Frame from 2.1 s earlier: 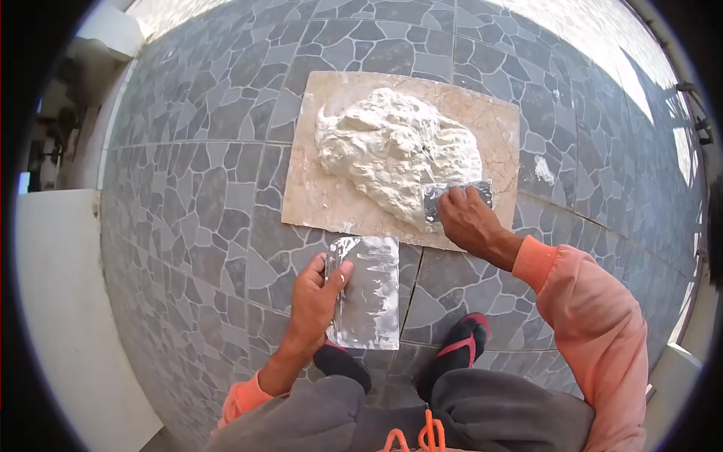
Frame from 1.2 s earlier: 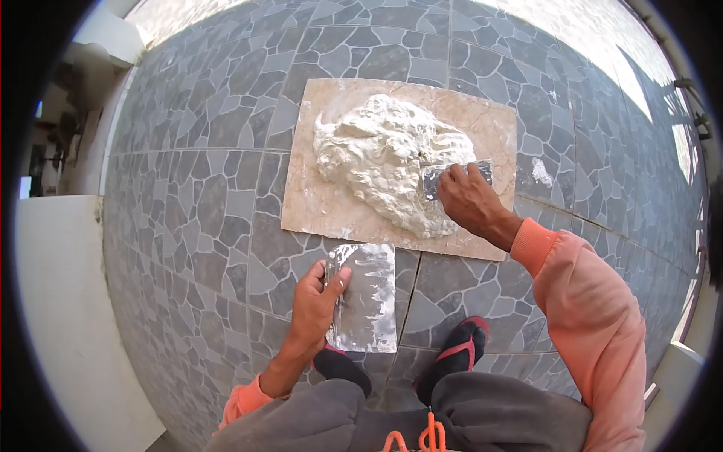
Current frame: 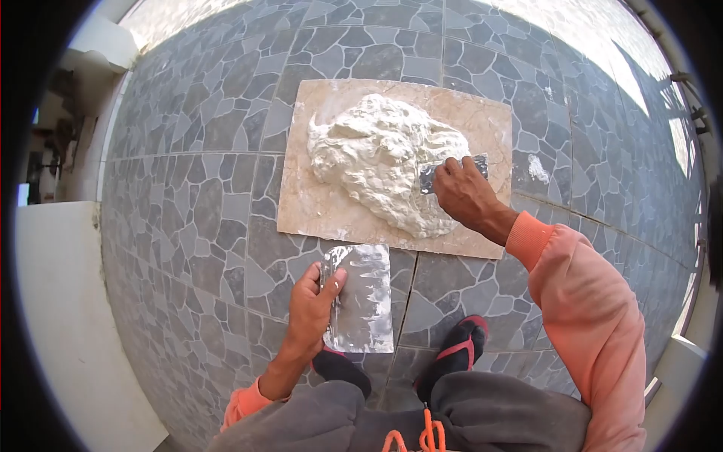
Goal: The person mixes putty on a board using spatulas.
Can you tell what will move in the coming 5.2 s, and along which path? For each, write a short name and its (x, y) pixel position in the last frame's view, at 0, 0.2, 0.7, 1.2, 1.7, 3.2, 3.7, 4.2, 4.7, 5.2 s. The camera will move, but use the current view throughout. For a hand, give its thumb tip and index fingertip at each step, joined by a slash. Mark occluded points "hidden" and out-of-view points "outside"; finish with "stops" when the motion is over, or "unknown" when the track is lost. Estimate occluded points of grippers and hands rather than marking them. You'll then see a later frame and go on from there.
wide metal putty scraper: (358, 297) (356, 298) (357, 299) (356, 297) (355, 298) (356, 299) (355, 295) (346, 263) (461, 192) (431, 164)
dark-handled metal putty scraper: (453, 173) (455, 169) (453, 184) (446, 182) (452, 192) (453, 200) (449, 207) (473, 217) (467, 227) (484, 267)
left hand: (343, 271)/(345, 265) (341, 273)/(343, 268) (340, 271)/(342, 267) (341, 271)/(343, 266) (340, 272)/(342, 267) (342, 272)/(343, 270) (339, 271)/(339, 266) (338, 247)/(335, 234) (445, 212)/(452, 185) (423, 176)/(420, 154)
right hand: (446, 188)/(450, 186) (449, 185)/(453, 184) (446, 198)/(450, 196) (441, 198)/(444, 195) (445, 211)/(449, 203) (448, 225)/(452, 216) (444, 227)/(446, 218) (486, 220)/(493, 231) (472, 223)/(471, 238) (494, 270)/(486, 272)

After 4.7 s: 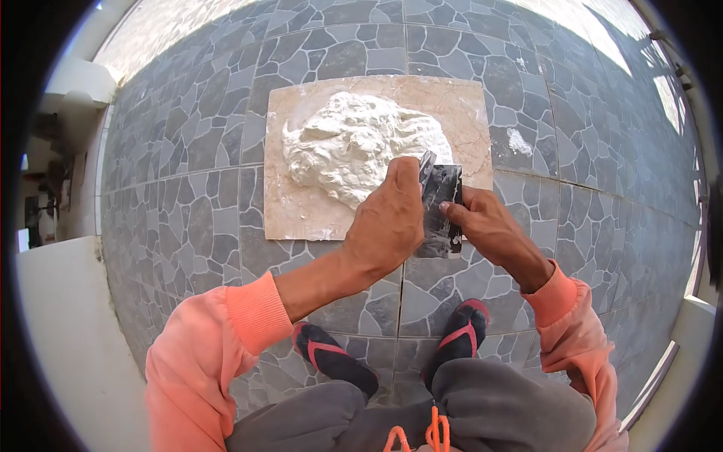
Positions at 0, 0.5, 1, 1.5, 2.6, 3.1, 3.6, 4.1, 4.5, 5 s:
wide metal putty scraper: (425, 175) (394, 153) (408, 152) (426, 186) (350, 158) (362, 172) (366, 177) (358, 174) (312, 190) (287, 274)
dark-handled metal putty scraper: (441, 210) (472, 249) (412, 247) (425, 205) (434, 217) (445, 212) (459, 208) (452, 200) (444, 207) (407, 184)
left hand: (411, 198)/(413, 170) (387, 166)/(382, 144) (398, 166)/(396, 139) (419, 190)/(423, 173) (355, 145)/(345, 125) (368, 159)/(360, 136) (373, 166)/(366, 145) (362, 163)/(355, 144) (308, 174)/(300, 160) (276, 264)/(270, 252)
right hand: (444, 206)/(448, 221) (482, 251)/(474, 255) (420, 249)/(419, 254) (422, 202)/(414, 202) (430, 234)/(430, 222) (442, 232)/(441, 221) (458, 228)/(457, 217) (445, 223)/(447, 214) (444, 228)/(445, 222) (403, 199)/(405, 193)

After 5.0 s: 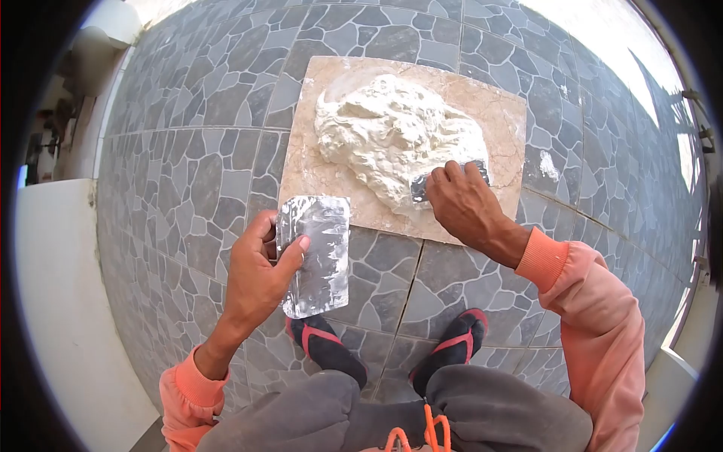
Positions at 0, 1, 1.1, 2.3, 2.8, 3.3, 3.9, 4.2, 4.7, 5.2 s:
wide metal putty scraper: (315, 254) (328, 260) (335, 263) (346, 265) (348, 265) (352, 268) (353, 267) (358, 269) (358, 274) (363, 277)
dark-handled metal putty scraper: (448, 181) (463, 194) (467, 201) (470, 233) (466, 227) (466, 196) (469, 168) (470, 163) (469, 167) (461, 176)
left hand: (305, 241)/(298, 226) (316, 248)/(311, 239) (321, 249)/(315, 240) (333, 250)/(327, 238) (337, 251)/(330, 241) (341, 254)/(335, 243) (343, 253)/(337, 243) (347, 256)/(342, 244) (347, 262)/(342, 244) (352, 263)/(346, 250)
right hand: (441, 196)/(444, 189) (461, 217)/(462, 208) (462, 221)/(459, 204) (461, 254)/(456, 227) (457, 248)/(454, 222) (458, 214)/(461, 209) (460, 186)/(462, 182) (464, 179)/(466, 176) (463, 188)/(465, 183) (455, 195)/(459, 194)

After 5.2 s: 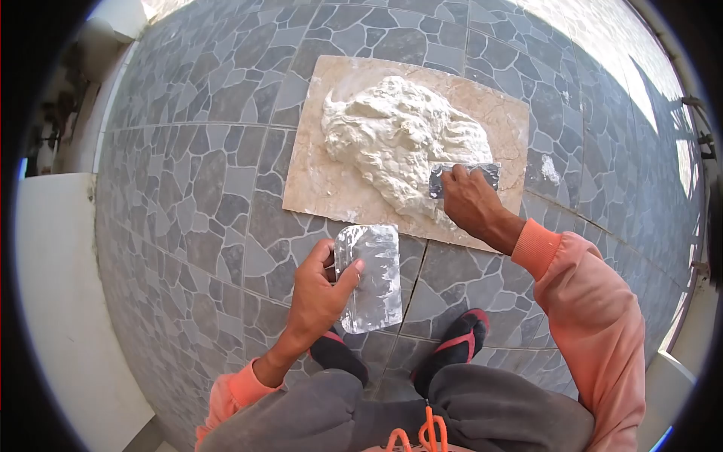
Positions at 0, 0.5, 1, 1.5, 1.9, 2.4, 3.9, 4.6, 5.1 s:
dark-handled metal putty scraper: (464, 180) (463, 166) (465, 181) (465, 148) (466, 144) (467, 154) (468, 135) (474, 139) (470, 131)
right hand: (458, 198)/(462, 198) (458, 182)/(463, 179) (457, 195)/(460, 192) (461, 168)/(463, 164) (459, 159)/(463, 156) (468, 165)/(471, 161) (465, 148)/(467, 147) (465, 150)/(467, 147) (475, 138)/(480, 139)

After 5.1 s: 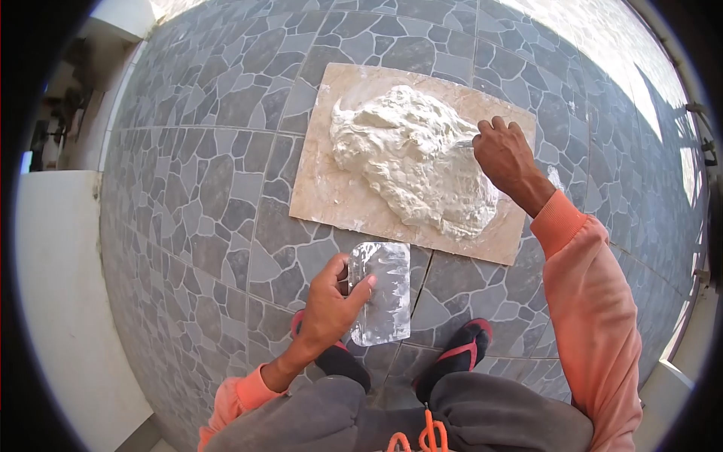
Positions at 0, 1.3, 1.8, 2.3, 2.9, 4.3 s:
dark-handled metal putty scraper: (478, 142) (471, 148) (477, 155) (466, 151) (462, 173) (455, 170)
right hand: (482, 150)/(487, 150) (476, 157)/(479, 154) (470, 165)/(473, 164) (469, 161)/(471, 158) (466, 182)/(469, 181) (450, 185)/(454, 184)

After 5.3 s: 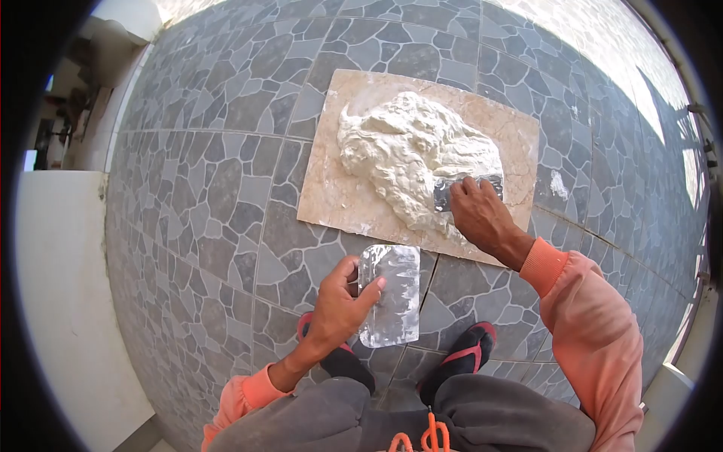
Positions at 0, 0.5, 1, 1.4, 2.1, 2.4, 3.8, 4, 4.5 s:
wide metal putty scraper: (390, 295) (388, 296) (389, 296) (389, 296) (382, 294) (379, 293) (375, 290) (381, 291) (381, 291)
dark-handled metal putty scraper: (468, 192) (471, 187) (465, 193) (464, 195) (457, 197) (459, 208) (455, 149) (460, 174) (453, 158)
left hand: (383, 281)/(377, 269) (381, 284)/(375, 269) (380, 282)/(373, 269) (381, 284)/(375, 270) (375, 281)/(369, 267) (372, 280)/(365, 268) (369, 277)/(363, 265) (374, 279)/(367, 266) (375, 278)/(369, 268)
right hand: (463, 207)/(466, 205) (470, 202)/(474, 202) (460, 207)/(463, 206) (462, 210)/(467, 209) (455, 215)/(457, 211) (454, 232)/(458, 227) (456, 165)/(461, 165) (461, 188)/(467, 190) (453, 169)/(460, 169)

